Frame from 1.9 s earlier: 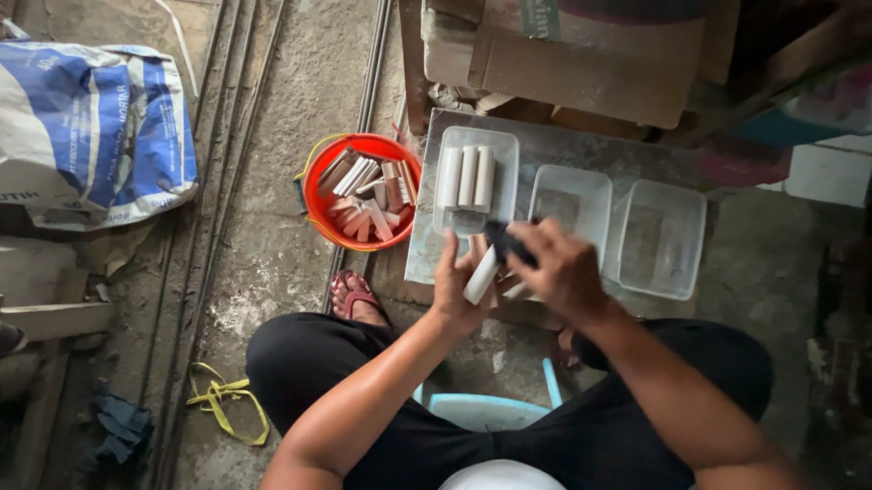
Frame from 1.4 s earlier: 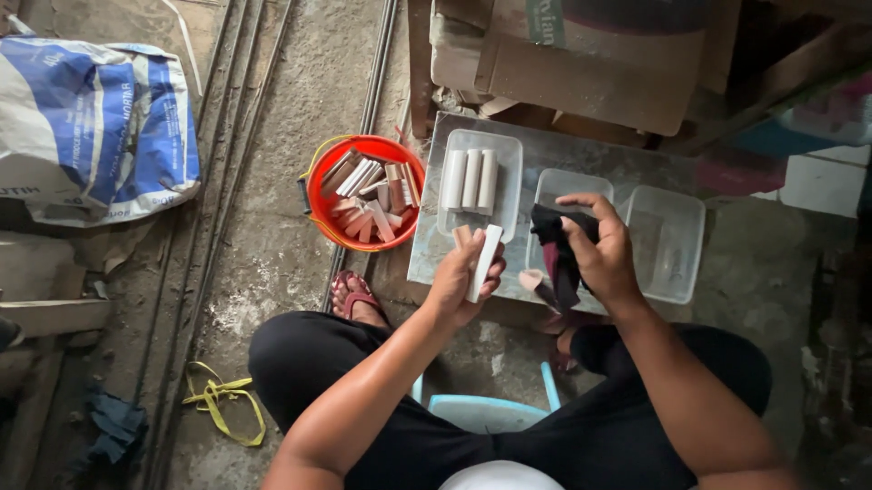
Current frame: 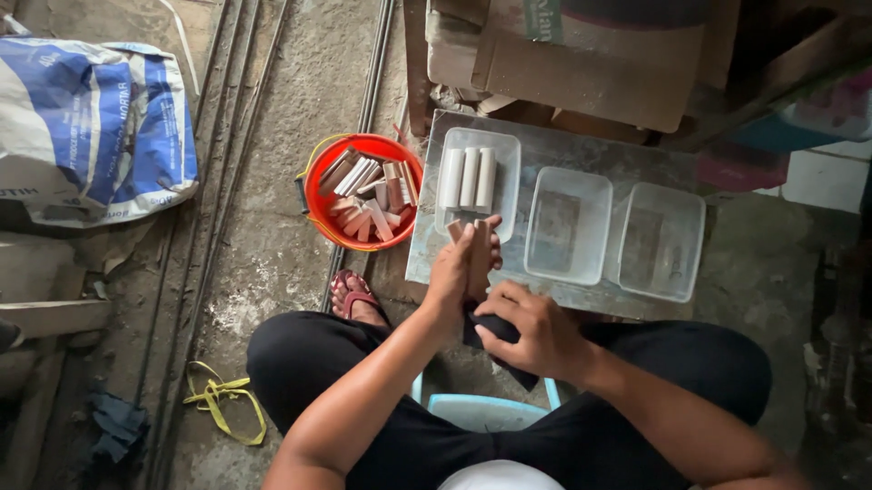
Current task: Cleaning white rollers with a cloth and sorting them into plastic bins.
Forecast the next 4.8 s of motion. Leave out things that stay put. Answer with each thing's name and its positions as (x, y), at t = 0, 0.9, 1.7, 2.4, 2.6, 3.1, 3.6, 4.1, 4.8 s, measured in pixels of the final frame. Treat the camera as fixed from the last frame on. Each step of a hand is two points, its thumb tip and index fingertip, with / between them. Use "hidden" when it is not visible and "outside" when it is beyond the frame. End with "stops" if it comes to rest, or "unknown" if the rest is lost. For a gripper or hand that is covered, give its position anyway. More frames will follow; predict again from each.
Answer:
black and maroon cloth: (496, 335) (542, 311) (545, 308) (534, 325) (533, 324) (533, 326) (520, 290) (511, 275) (563, 247)
white roller piece: (478, 259) (508, 261) (507, 202) (470, 177) stops
white roller piece: (458, 235) (473, 253) (516, 288) (523, 300) (523, 299) (522, 298) (495, 267) (475, 265) (473, 249)
left hand: (472, 225)/(495, 219) (490, 244)/(503, 226) (540, 290)/(539, 291) (538, 314)/(540, 308) (534, 311)/(538, 307) (535, 312)/(538, 307) (509, 280)/(514, 257) (491, 254)/(493, 271) (469, 236)/(494, 230)
right hand: (473, 326)/(473, 311) (510, 267)/(522, 269) (511, 209)/(527, 167) (470, 181)/(484, 151) (471, 180)/(484, 151) (468, 179)/(486, 152) (527, 284)/(521, 233) (494, 315)/(501, 238) (559, 253)/(564, 220)

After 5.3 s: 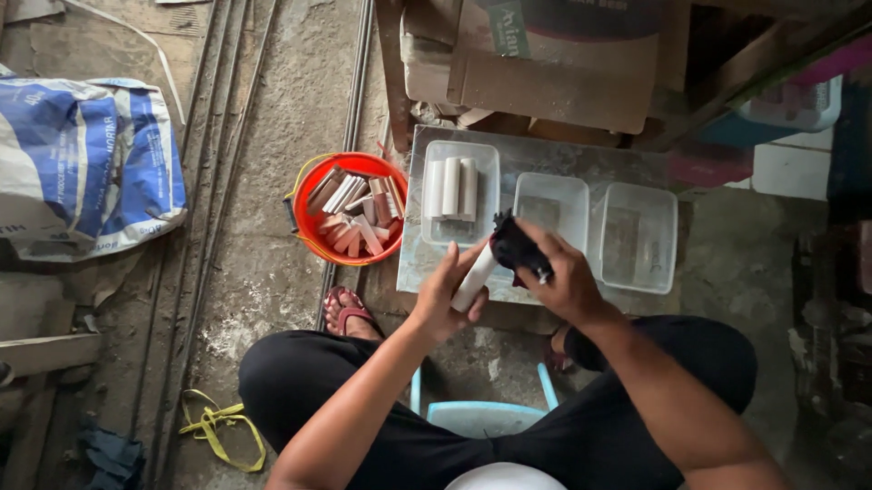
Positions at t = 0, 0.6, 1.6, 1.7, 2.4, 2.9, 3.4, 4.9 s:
black and maroon cloth: (518, 248) (495, 259) (478, 275) (492, 258) (491, 258) (450, 332) (488, 290) (524, 308)
white roller piece: (474, 278) (458, 284) (452, 291) (458, 284) (456, 283) (454, 267) (437, 259) (542, 232)
left hand: (453, 241)/(494, 235) (409, 248)/(483, 245) (407, 242)/(490, 242) (407, 251)/(482, 247) (409, 246)/(480, 246) (404, 238)/(480, 231) (397, 228)/(456, 219) (522, 341)/(506, 308)
right hand: (516, 266)/(515, 215) (493, 284)/(491, 240) (476, 302)/(480, 261) (488, 282)/(498, 237) (488, 281)/(501, 237) (452, 358)/(444, 314) (493, 302)/(475, 261) (541, 239)/(543, 221)

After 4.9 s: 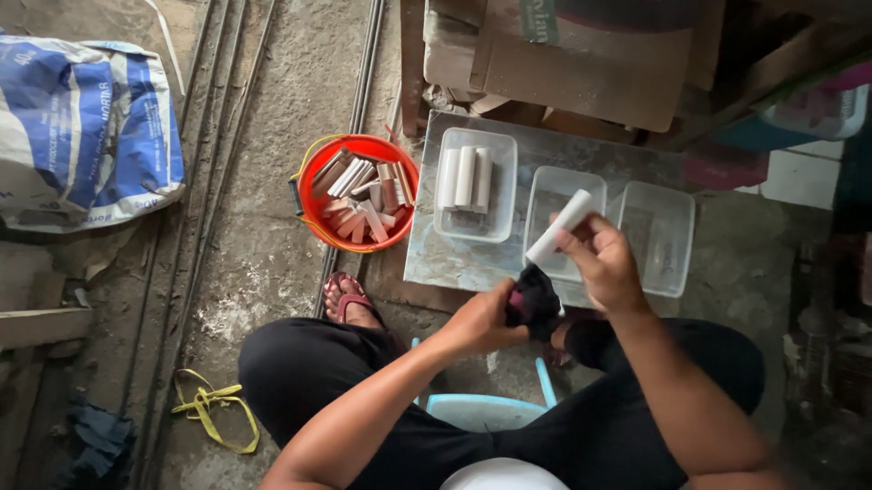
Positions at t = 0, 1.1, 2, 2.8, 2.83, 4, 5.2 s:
black and maroon cloth: (535, 302) (536, 332) (529, 330) (489, 338) (487, 344) (494, 333) (533, 274)
white roller piece: (559, 226) (480, 177) stops
white roller piece: hidden hidden hidden hidden hidden (356, 162) (489, 278)
left hand: (532, 336)/(517, 302) (521, 360)/(518, 321) (514, 357)/(510, 318) (419, 283)/(412, 261) (406, 256)/(398, 246) (338, 152)/(333, 155) (434, 252)/(513, 243)
right hand: (558, 233)/(561, 215) (483, 179)/(493, 149) (511, 189)/(517, 164) (485, 355)/(461, 314) (485, 362)/(460, 321) (490, 348)/(477, 312) (517, 279)/(531, 250)

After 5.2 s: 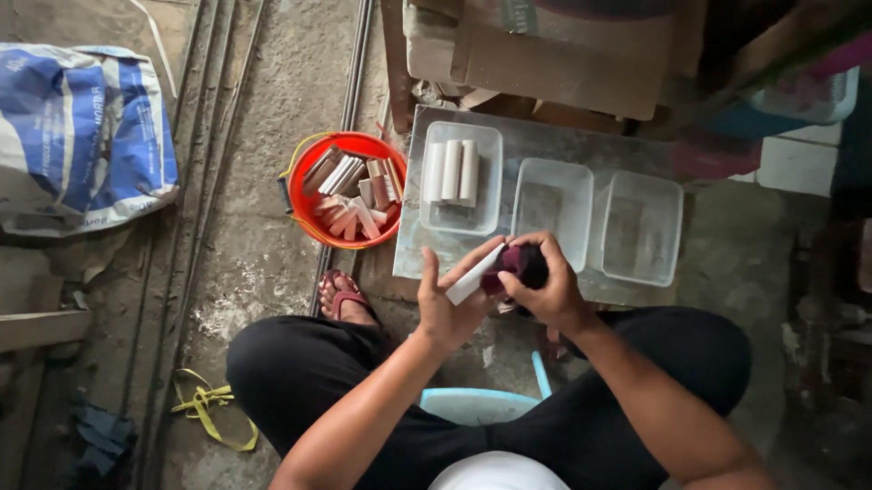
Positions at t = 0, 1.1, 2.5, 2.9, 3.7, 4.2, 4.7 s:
black and maroon cloth: (519, 269) (485, 288) (465, 312) (495, 269) (479, 271) (465, 326) (498, 320)
left hand: (420, 249)/(499, 238) (413, 248)/(492, 234) (420, 253)/(489, 238) (416, 252)/(490, 235) (403, 249)/(491, 234) (404, 239)/(480, 223) (430, 251)/(500, 234)
right hand: (503, 275)/(516, 246) (472, 300)/(475, 262) (462, 315)/(451, 290) (491, 283)/(479, 257) (477, 292)/(460, 274) (463, 329)/(444, 312) (480, 269)/(471, 272)

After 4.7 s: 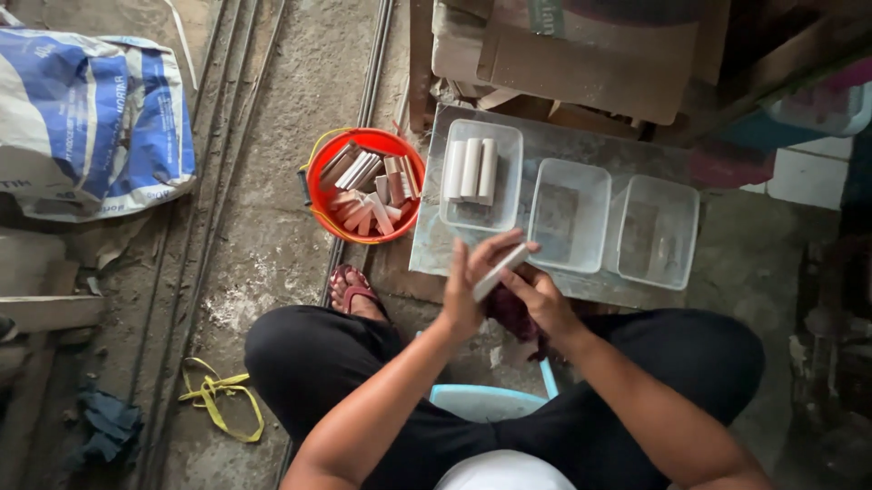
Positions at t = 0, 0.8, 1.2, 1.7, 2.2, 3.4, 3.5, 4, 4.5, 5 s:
black and maroon cloth: (514, 313) (532, 298) (529, 309) (520, 314) (520, 307) (473, 345) (471, 344) (469, 343) (557, 212) (571, 192)
white roller piece: (500, 272) (555, 209) (482, 174) (457, 170) (453, 169) (459, 160) stops
white roller piece: hidden hidden hidden hidden hidden hidden hidden hidden (472, 178) (519, 225)
left hand: (451, 241)/(520, 228) (533, 324)/(536, 282) (517, 326)/(518, 295) (499, 307)/(501, 305) (496, 303)/(499, 300) (372, 192)/(372, 194) (367, 193)/(368, 197) (353, 193)/(355, 191) (438, 185)/(429, 161) (517, 239)/(521, 221)
right hand: (497, 262)/(487, 265) (555, 215)/(571, 180) (482, 172)/(490, 140) (458, 166)/(470, 138) (462, 174)/(463, 152) (483, 357)/(450, 336) (483, 351)/(450, 333) (504, 337)/(451, 327) (563, 219)/(571, 178) (553, 209)/(569, 172)

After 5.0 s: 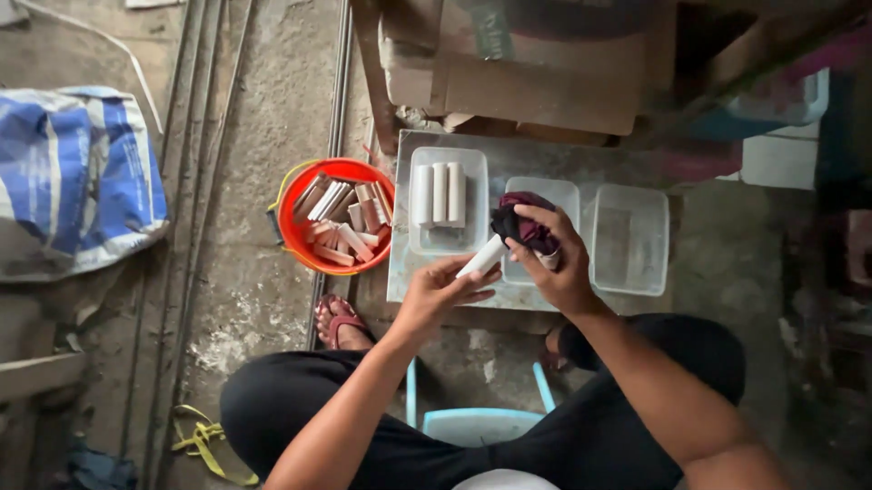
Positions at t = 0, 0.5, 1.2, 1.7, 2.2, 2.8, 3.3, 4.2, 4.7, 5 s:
black and maroon cloth: (526, 225) (505, 230) (510, 234) (477, 275) (465, 306) (500, 261) (476, 276) (477, 337) (456, 358) (456, 358)
white roller piece: (482, 259) (472, 262) (476, 264) (478, 233) (475, 251) (468, 274) (452, 257) (475, 263) (495, 225) (443, 196)
left hand: (481, 274)/(485, 253) (467, 273)/(476, 252) (468, 275)/(474, 253) (407, 261)/(474, 249) (441, 260)/(471, 249) (457, 269)/(472, 257) (448, 266)/(468, 260) (475, 271)/(488, 292) (484, 284)/(480, 272) (488, 311)/(477, 297)
right hand: (511, 242)/(522, 206) (509, 257)/(499, 221) (506, 262)/(501, 222) (460, 298)/(463, 265) (460, 324)/(446, 306) (497, 263)/(508, 236) (471, 306)/(465, 267) (498, 262)/(502, 223) (516, 211)/(521, 187) (448, 176)/(447, 159)

